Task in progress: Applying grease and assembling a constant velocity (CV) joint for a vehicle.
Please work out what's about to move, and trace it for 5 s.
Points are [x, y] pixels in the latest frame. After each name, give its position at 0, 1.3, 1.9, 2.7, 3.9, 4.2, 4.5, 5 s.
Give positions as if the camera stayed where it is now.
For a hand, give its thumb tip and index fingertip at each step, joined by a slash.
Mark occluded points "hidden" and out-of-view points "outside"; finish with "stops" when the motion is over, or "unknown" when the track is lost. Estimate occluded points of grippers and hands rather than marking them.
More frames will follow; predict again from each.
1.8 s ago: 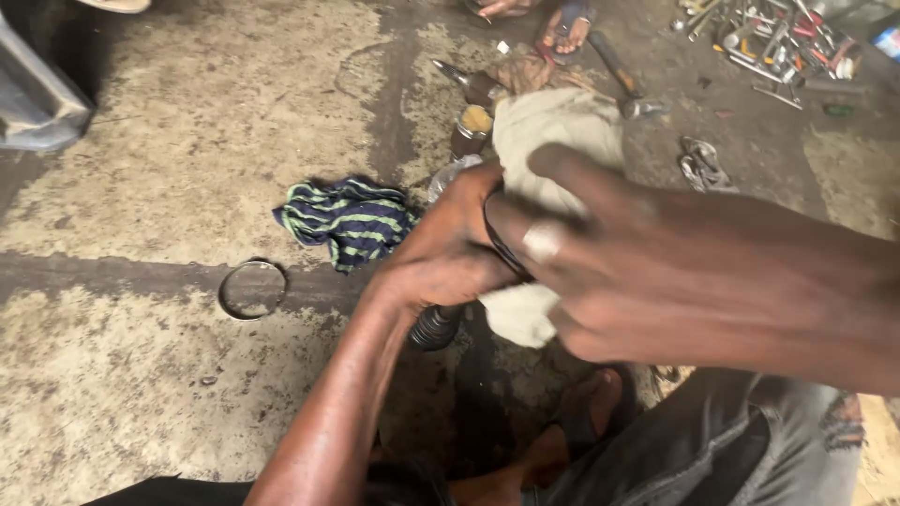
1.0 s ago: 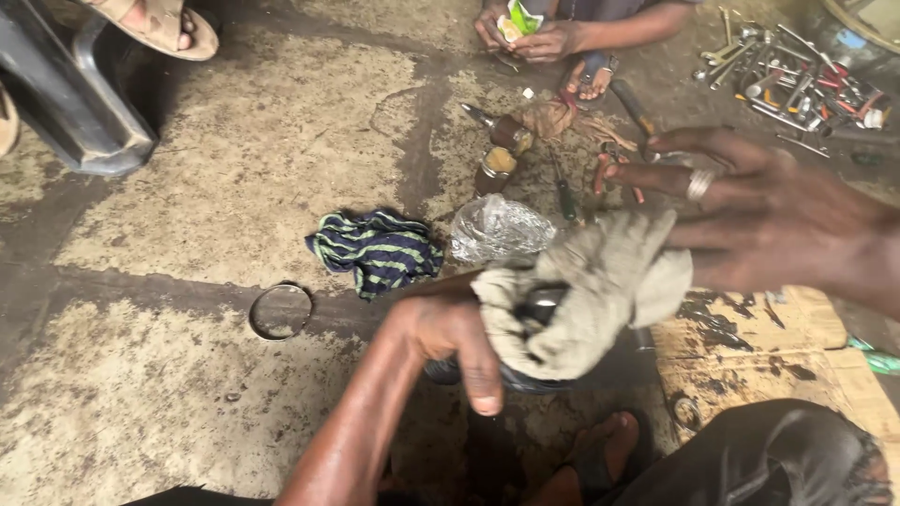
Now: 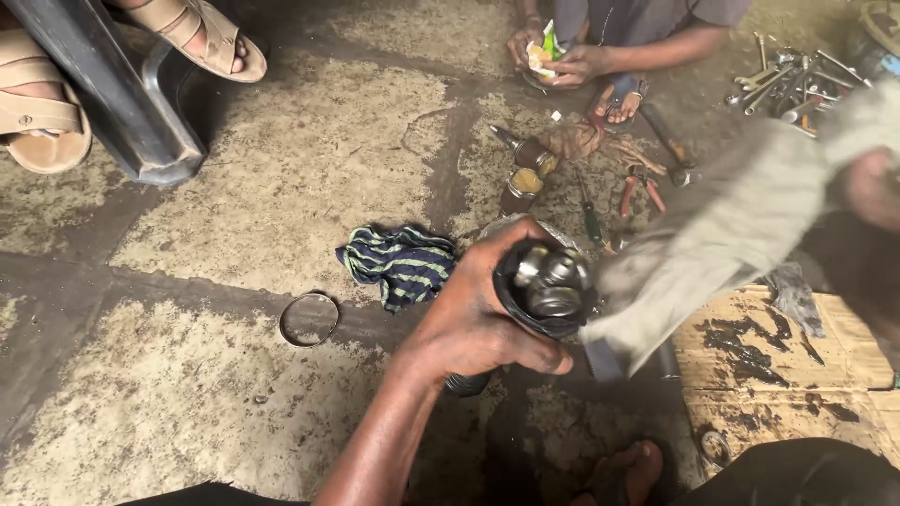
CV axle shaft with black rubber boots: [520, 309] [558, 366] [440, 261] [364, 307] [390, 310] stops
off-white cloth rag: [731, 218] [571, 282] [460, 346] [536, 313] [515, 363] [492, 363] [503, 356] [499, 357]
left hand: [561, 367]/[563, 275] [608, 347]/[594, 279] [507, 273]/[475, 229] [392, 265]/[397, 274] [409, 264]/[396, 294] [407, 260]/[390, 290] [402, 268]/[397, 297] [395, 265]/[394, 290]
right hand: [842, 288]/[839, 284] [546, 235]/[526, 197] [459, 323]/[455, 302] [540, 328]/[523, 303] [509, 376]/[508, 362] [465, 434]/[474, 360] [484, 423]/[478, 372] [476, 424]/[484, 367]

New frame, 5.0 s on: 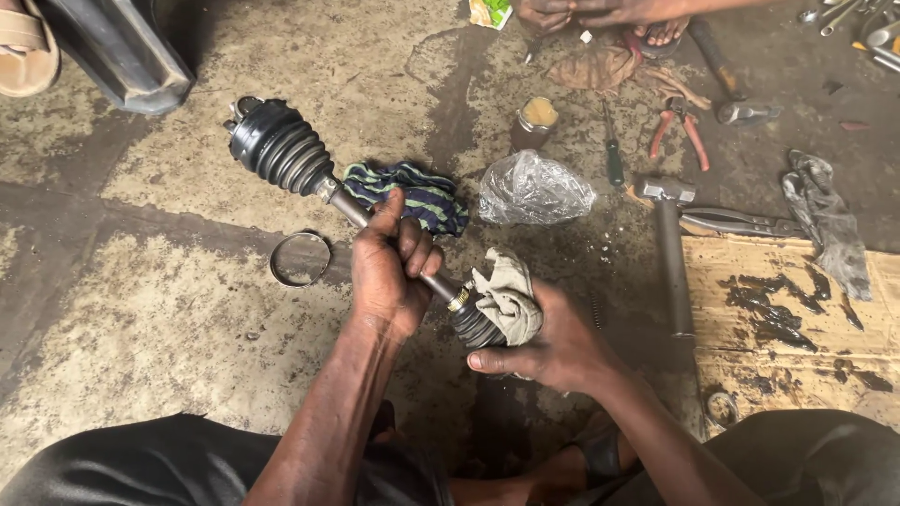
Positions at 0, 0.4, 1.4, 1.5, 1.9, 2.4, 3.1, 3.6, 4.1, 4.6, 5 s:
CV axle shaft with black rubber boots: [391, 242] [382, 244] [378, 250] [372, 255] [350, 281] [347, 286] [416, 288] [477, 253] [490, 240] [490, 241] [510, 228]
off-white cloth rag: [506, 299] [574, 292] [583, 275] [569, 296] [612, 276] [506, 325] [559, 383] stops
left hand: [392, 193]/[390, 221] [390, 190]/[380, 226] [384, 210]/[395, 219] [376, 217]/[389, 211] [370, 254]/[370, 254] [364, 267]/[352, 260] [416, 256]/[441, 249] [448, 263]/[485, 280] [557, 311]/[517, 204] [556, 296]/[530, 207] [576, 275]/[532, 201]
right hand: [475, 368]/[491, 309] [603, 234]/[557, 252] [602, 239]/[560, 247] [612, 245]/[556, 250] [649, 237]/[625, 210] [500, 355]/[491, 323] [559, 394]/[562, 294] [513, 254]/[532, 178] [545, 253]/[543, 180] [536, 252]/[551, 177] [575, 226]/[577, 169]

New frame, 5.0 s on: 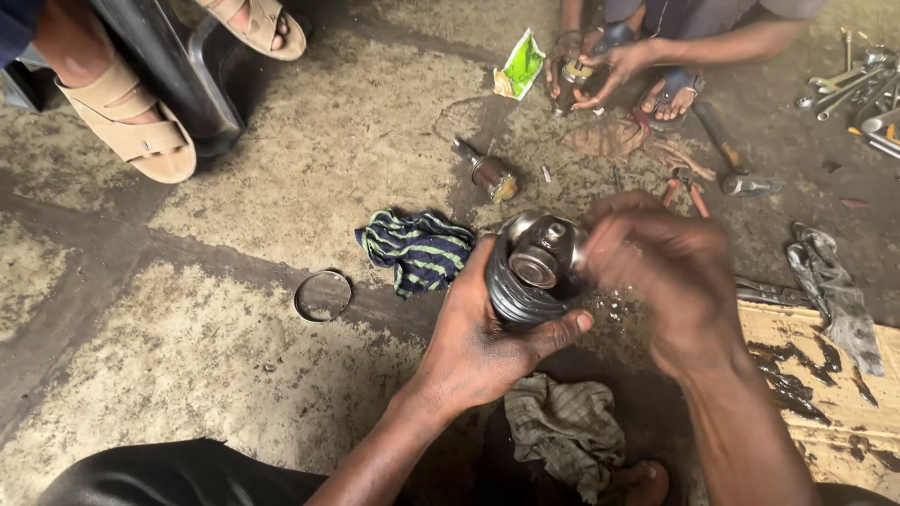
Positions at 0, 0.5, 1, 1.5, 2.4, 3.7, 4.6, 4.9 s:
CV axle shaft with black rubber boots: [532, 281] [554, 287] [531, 272] [542, 263] [538, 271] [537, 269] [544, 273] [547, 274]
left hand: [589, 326]/[552, 259] [604, 345]/[577, 253] [583, 330]/[563, 254] [584, 310]/[538, 240] [580, 309]/[548, 190] [537, 267]/[546, 212] [561, 301]/[532, 235] [566, 297]/[538, 236]
right hand: [588, 283]/[591, 236] [624, 287]/[628, 218] [602, 293]/[609, 219] [594, 239]/[594, 209] [569, 296]/[584, 243] [570, 303]/[583, 241] [597, 293]/[607, 242] [605, 293]/[613, 243]

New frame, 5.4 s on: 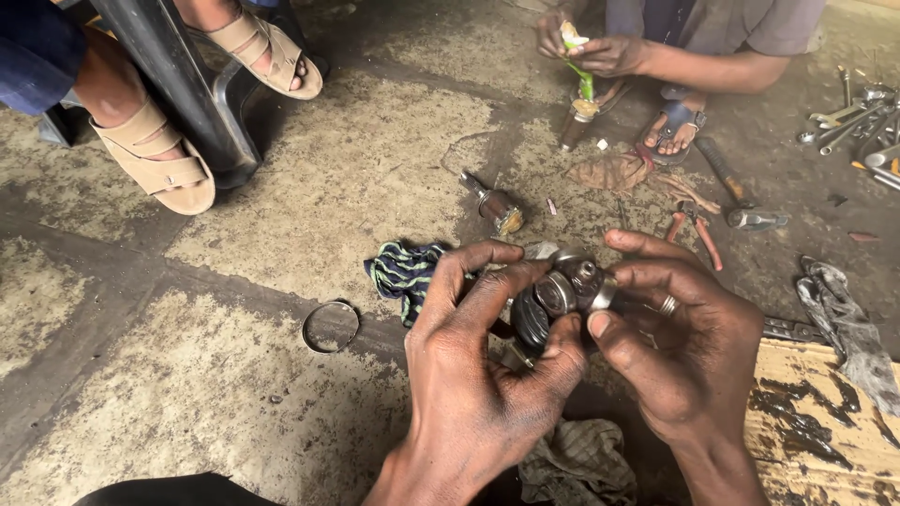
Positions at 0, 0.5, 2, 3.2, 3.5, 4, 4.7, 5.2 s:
CV axle shaft with black rubber boots: [548, 309] [540, 315] [555, 305] [487, 328] [362, 384] [355, 386] [356, 411] [347, 406]
left hand: [566, 327]/[539, 267] [569, 335]/[541, 275] [581, 321]/[539, 300] [516, 346]/[512, 296] [431, 377]/[428, 337] [415, 408]/[430, 376] [435, 429]/[445, 387] [446, 384]/[442, 327]
right hand: [607, 322]/[614, 276] [609, 328]/[611, 281] [606, 322]/[613, 280] [648, 305]/[649, 290] [582, 434]/[586, 415] [594, 439]/[599, 420] [493, 227]/[528, 223] [510, 187]/[515, 193]

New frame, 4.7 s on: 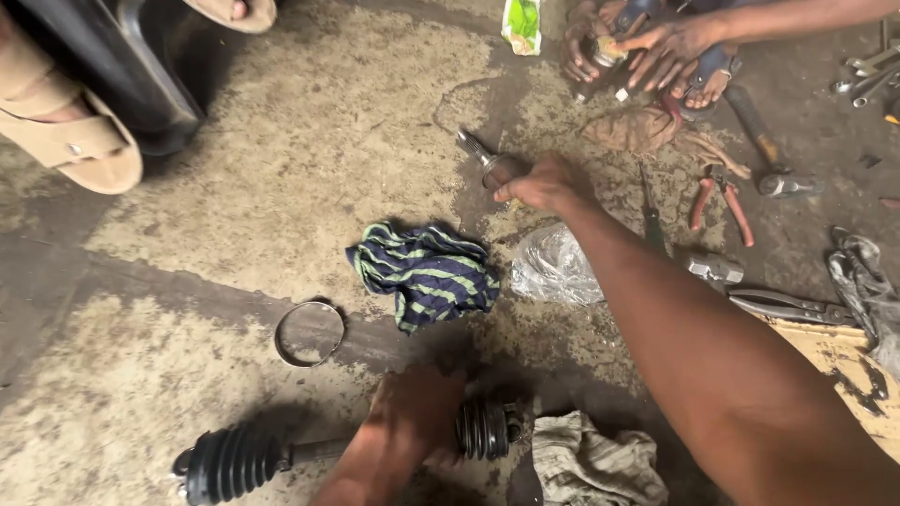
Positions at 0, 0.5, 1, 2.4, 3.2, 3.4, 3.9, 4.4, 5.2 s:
off-white cloth rag: [593, 464] [593, 464] [593, 464] [472, 398] outside [492, 391] [512, 399] [549, 488] outside
grease-filled metal CV joint housing: [503, 173] [520, 168] [688, 464] [406, 379] [457, 394] [411, 390] [352, 386] [499, 464] [507, 449]
left hand: [443, 446]/[450, 393] [458, 402]/[446, 329] [668, 464]/[585, 325] [442, 337]/[445, 338] [496, 344]/[476, 343] [459, 323]/[456, 309] [399, 317]/[426, 329] [538, 438]/[532, 427] [563, 451]/[541, 407]
right hand: [496, 198]/[536, 193] [522, 152]/[524, 158] [629, 388]/[668, 369] [493, 439]/[505, 382] [487, 425]/[493, 409] [512, 462]/[531, 403] [512, 443]/[519, 371] [514, 483]/[528, 460] [571, 411]/[525, 425]

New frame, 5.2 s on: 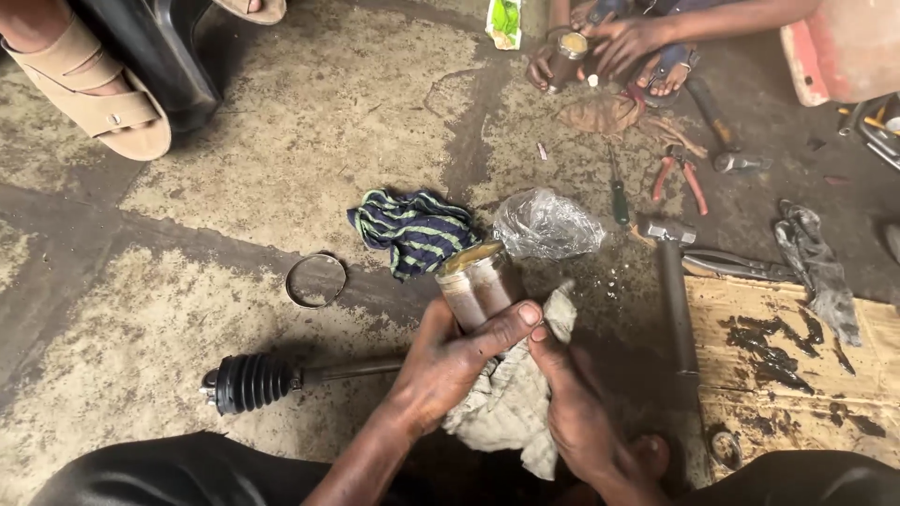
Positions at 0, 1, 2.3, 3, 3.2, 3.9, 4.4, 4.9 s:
off-white cloth rag: [513, 394] [493, 294] [574, 354] [463, 313] [498, 336] [546, 314] [487, 320] [567, 260]
grease-filled metal CV joint housing: [478, 291] [464, 289] [545, 376] [460, 343] [473, 348] [443, 291] [479, 288] [452, 277]
left hand: [531, 333]/[520, 321] [513, 348]/[512, 327] [503, 407]/[495, 393] [468, 339]/[460, 341] [457, 339]/[450, 342] [464, 308]/[461, 278] [514, 363]/[497, 309] [486, 327]/[484, 289]
right hand: [543, 319]/[506, 337] [452, 328]/[493, 238] [547, 297]/[545, 291] [534, 364]/[498, 342] [546, 406]/[520, 378] [619, 311]/[592, 264] [508, 342]/[512, 326] [569, 281]/[575, 259]

